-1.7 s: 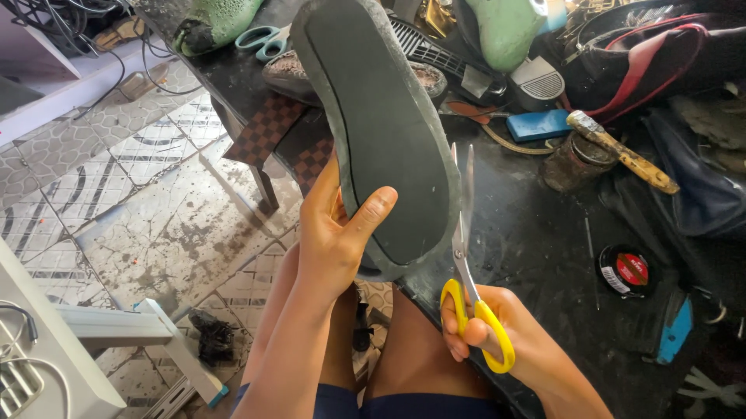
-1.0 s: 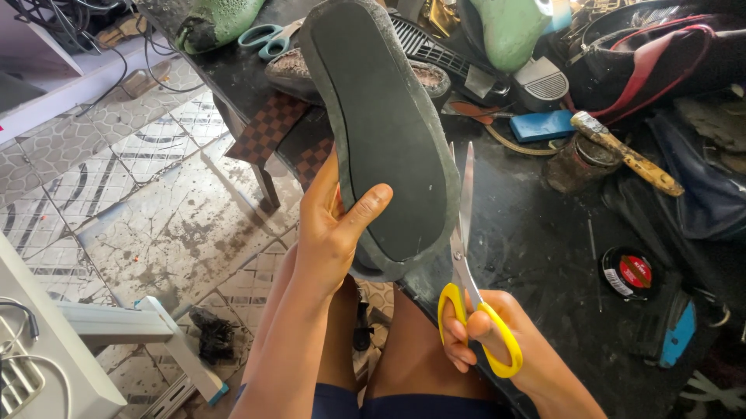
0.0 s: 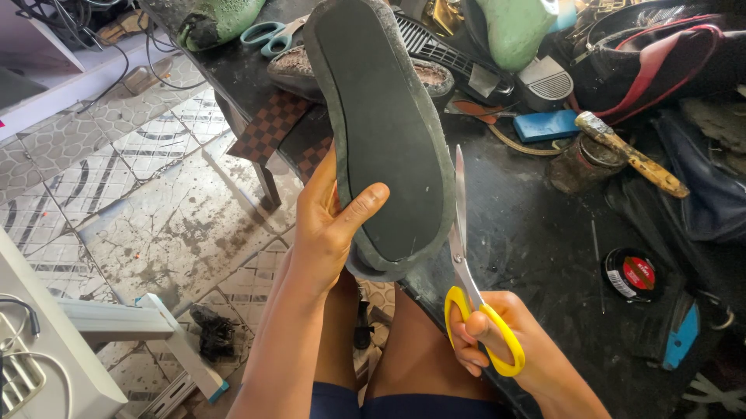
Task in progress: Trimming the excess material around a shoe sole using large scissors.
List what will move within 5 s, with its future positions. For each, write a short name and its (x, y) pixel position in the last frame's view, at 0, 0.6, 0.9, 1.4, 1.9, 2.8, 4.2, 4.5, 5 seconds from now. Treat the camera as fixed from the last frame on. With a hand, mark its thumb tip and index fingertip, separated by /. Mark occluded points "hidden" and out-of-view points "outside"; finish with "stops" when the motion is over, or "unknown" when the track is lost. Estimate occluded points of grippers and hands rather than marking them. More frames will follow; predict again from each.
black shoe sole: (382, 132) (380, 132) (377, 132) (376, 131) (379, 131) (393, 163) (384, 234) (404, 203) (337, 174)
large yellow-handled scissors: (462, 265) (459, 266) (458, 267) (457, 267) (456, 267) (545, 241) (539, 229) (535, 229) (515, 246)
left hand: (384, 188)/(370, 129) (380, 190)/(366, 130) (378, 191)/(363, 131) (376, 191)/(362, 130) (377, 191)/(367, 131) (405, 209)/(378, 158) (344, 215)/(354, 187) (402, 235)/(393, 209) (355, 206)/(320, 169)
right hand: (473, 315)/(465, 339) (471, 315)/(468, 343) (469, 316)/(465, 340) (465, 318)/(471, 344) (465, 320)/(475, 347) (485, 271)/(468, 264) (488, 263)/(470, 264) (457, 276)/(463, 258) (469, 285)/(448, 288)

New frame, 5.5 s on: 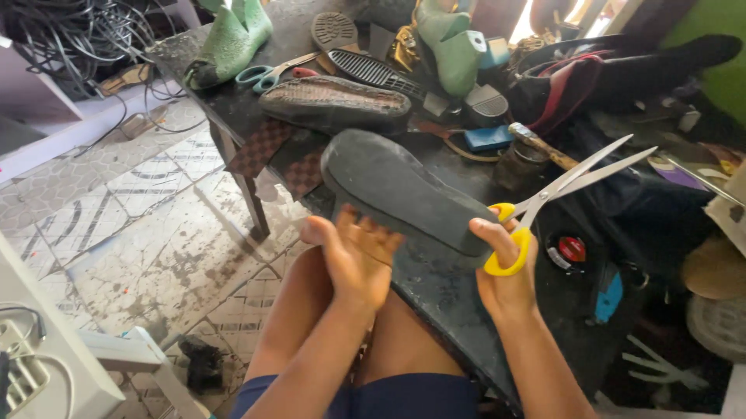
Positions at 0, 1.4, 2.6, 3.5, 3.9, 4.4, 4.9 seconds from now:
black shoe sole: (408, 194) (326, 193) (355, 180) stops
large yellow-handled scissors: (535, 204) (413, 246) (405, 240) stops
left hand: (312, 221)/(355, 205) (306, 154)/(316, 152) (356, 135)/(363, 137) (360, 138)/(358, 152) (361, 137)/(365, 144) stops
right hand: (478, 224)/(486, 210) (434, 283)/(404, 306) (414, 269)/(402, 306) (419, 261)/(411, 310) (414, 264)/(415, 311) stops

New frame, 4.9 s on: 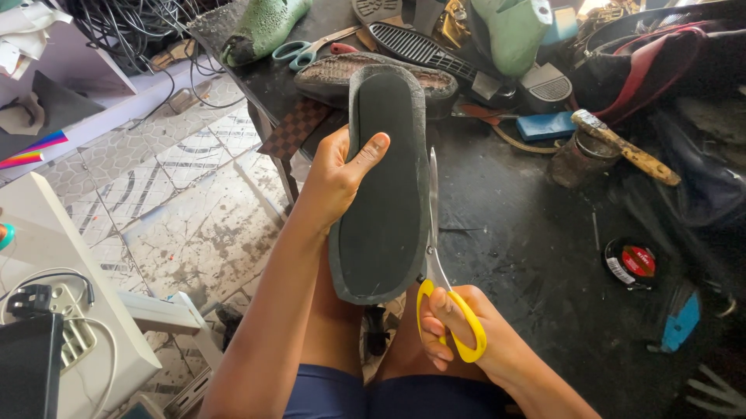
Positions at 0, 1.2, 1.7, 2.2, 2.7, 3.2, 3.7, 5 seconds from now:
black shoe sole: (381, 185) (377, 185) (378, 188) (393, 208) (395, 209) (403, 223) (404, 233) (409, 235)
large yellow-handled scissors: (432, 255) (429, 256) (430, 258) (441, 249) (443, 252) (455, 246) (459, 248) (464, 249)
left hand: (385, 137)/(391, 143) (383, 136)/(391, 139) (384, 139)/(395, 139) (403, 164)/(409, 167) (404, 163)/(411, 160) (419, 180)/(424, 180) (421, 188)/(428, 188) (422, 190)/(430, 185)
right hand: (435, 286)/(441, 333) (430, 292)/(449, 334) (438, 295)/(439, 335) (447, 284)/(440, 328) (447, 298)/(440, 324) (471, 296)/(436, 323) (476, 295)/(443, 328) (474, 283)/(448, 331)

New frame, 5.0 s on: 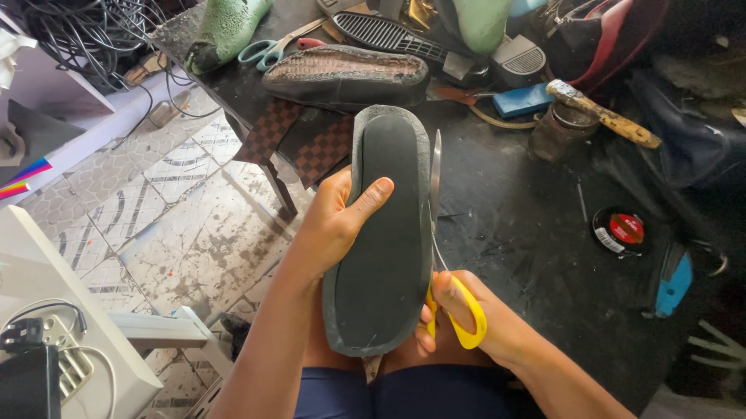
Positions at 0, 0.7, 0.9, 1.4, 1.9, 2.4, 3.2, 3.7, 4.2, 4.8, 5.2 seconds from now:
black shoe sole: (380, 230) (381, 231) (381, 231) (380, 232) (380, 232) (381, 232) (383, 232) (383, 231) (380, 231) (362, 224) (394, 275)
large yellow-handled scissors: (435, 239) (436, 239) (435, 239) (435, 240) (434, 241) (434, 241) (435, 242) (436, 242) (437, 240) (458, 224) (510, 211)
left hand: (387, 184)/(398, 177) (389, 182)/(399, 176) (389, 182)/(399, 175) (388, 182)/(398, 177) (388, 183)/(397, 179) (388, 184)/(396, 179) (389, 185)/(395, 185) (387, 183)/(395, 183) (385, 183)/(396, 179) (371, 200)/(384, 196) (415, 246)/(425, 219)
right hand: (445, 273)/(428, 322) (445, 270)/(431, 320) (442, 272)/(431, 323) (437, 275)/(432, 322) (434, 275)/(434, 323) (433, 274)/(436, 323) (434, 273)/(437, 322) (432, 275)/(439, 322) (437, 266)/(443, 310) (445, 262)/(427, 294) (452, 255)/(453, 254)

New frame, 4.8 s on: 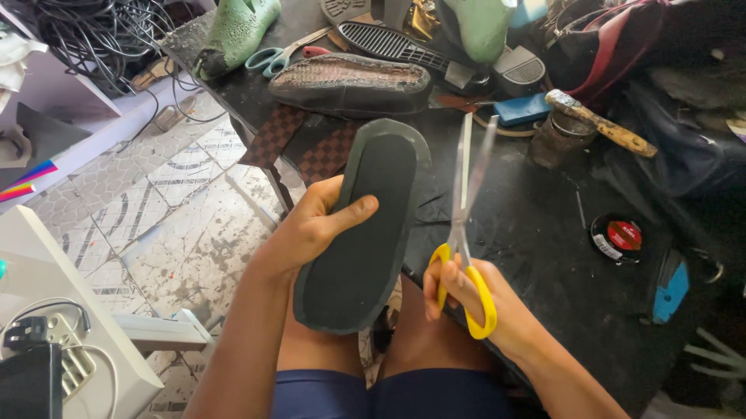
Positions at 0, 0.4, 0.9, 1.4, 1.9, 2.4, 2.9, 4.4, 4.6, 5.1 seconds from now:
black shoe sole: (364, 226) (395, 276) (351, 225) (365, 243) (371, 251) (375, 253) (376, 254) (368, 250) (365, 250) (360, 250)
large yellow-handled scissors: (458, 227) (508, 215) (421, 258) (422, 250) (427, 244) stops
left hand: (373, 202)/(386, 199) (415, 247)/(425, 222) (352, 163)/(355, 171) (376, 185)/(374, 192) (386, 193)/(385, 198) (386, 194)/(389, 196) (388, 196)/(390, 196) (382, 194)/(386, 194) stops
right hand: (445, 264)/(426, 296) (451, 258)/(453, 257) (430, 319)/(402, 322) (429, 296)/(408, 322) (431, 280)/(413, 320) (435, 277)/(418, 318) (439, 275)/(420, 318) (428, 277)/(435, 319) (427, 277)/(439, 320) (427, 283)/(444, 320)

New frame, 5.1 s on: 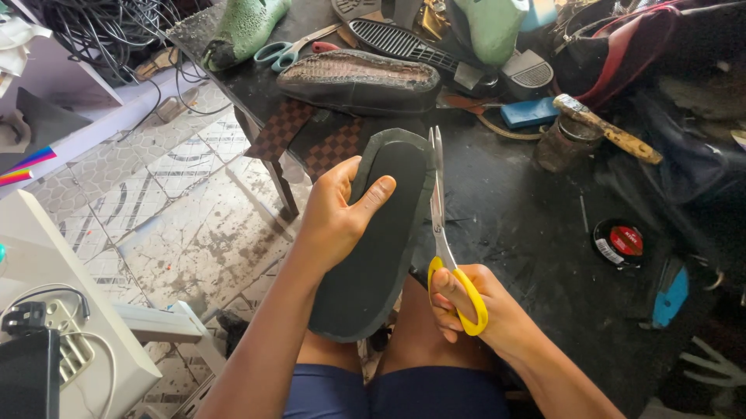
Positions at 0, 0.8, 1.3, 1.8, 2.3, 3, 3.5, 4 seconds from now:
black shoe sole: (373, 235) (374, 242) (392, 229) (339, 227) (308, 176) (322, 190) stops
large yellow-handled scissors: (439, 233) (486, 217) (535, 214) (503, 207) (429, 244) (435, 235) stops
left hand: (394, 180)/(396, 178) (407, 213)/(404, 200) (365, 217)/(342, 205) (387, 226)/(367, 206) (361, 183)/(354, 163) (382, 189)/(376, 172) (382, 190)/(371, 173) (378, 189)/(370, 170)
right hand: (436, 270)/(451, 306) (464, 247)/(449, 277) (473, 237)/(479, 251) (464, 253)/(450, 250) (446, 311)/(406, 309) (450, 275)/(414, 309) (445, 266)/(420, 305) (439, 271)/(424, 306)

